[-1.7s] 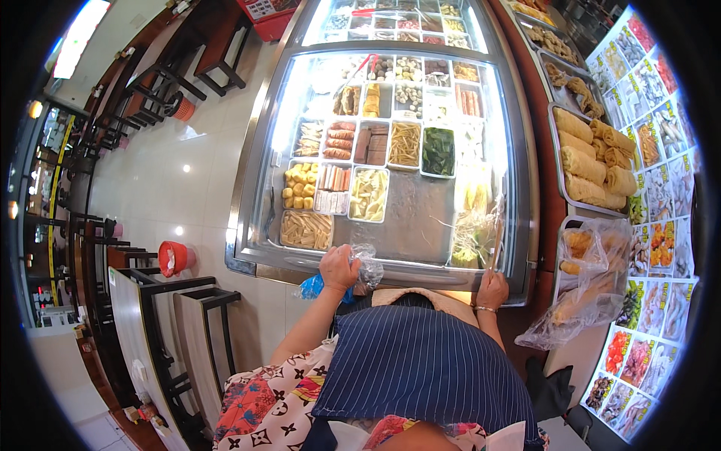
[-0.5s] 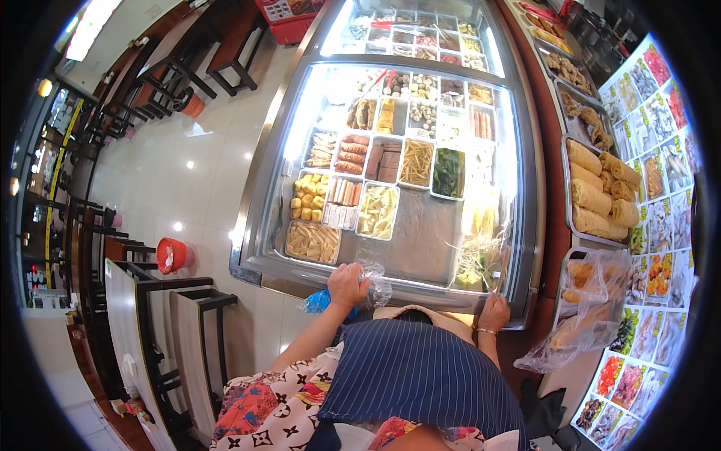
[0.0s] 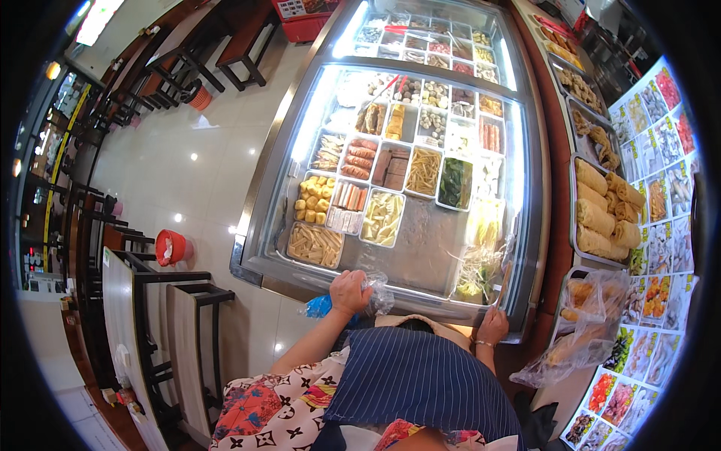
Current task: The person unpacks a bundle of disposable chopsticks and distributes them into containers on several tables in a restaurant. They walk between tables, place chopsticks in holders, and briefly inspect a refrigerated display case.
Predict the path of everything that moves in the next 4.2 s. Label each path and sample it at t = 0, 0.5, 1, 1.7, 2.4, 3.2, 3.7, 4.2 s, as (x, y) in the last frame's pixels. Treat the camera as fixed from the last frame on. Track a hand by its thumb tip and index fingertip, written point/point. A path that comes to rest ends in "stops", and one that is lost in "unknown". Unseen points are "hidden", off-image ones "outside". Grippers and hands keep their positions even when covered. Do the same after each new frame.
right hand: (492, 309)/(490, 317) (493, 308)/(490, 318) (492, 308)/(489, 317) (490, 307)/(488, 314) (489, 307)/(488, 314) (482, 292)/(485, 299) stops

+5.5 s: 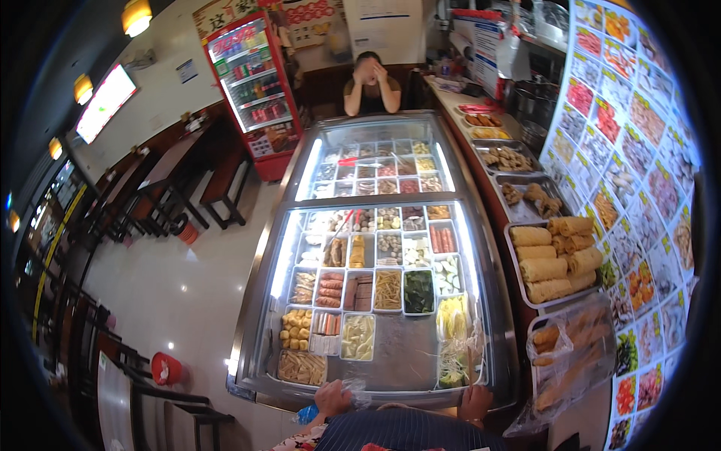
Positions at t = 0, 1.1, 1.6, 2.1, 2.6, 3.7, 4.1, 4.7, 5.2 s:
metal tongs: (471, 366) (467, 368) (467, 367) (472, 368) (477, 361) (465, 359) stops
right hand: (467, 390)/(471, 395) (464, 390)/(469, 393) (461, 392)/(468, 394) (469, 388)/(474, 392) (468, 384)/(474, 386) (463, 386)/(468, 383) (461, 386)/(467, 382) (451, 370)/(455, 359) (448, 369)/(451, 356)

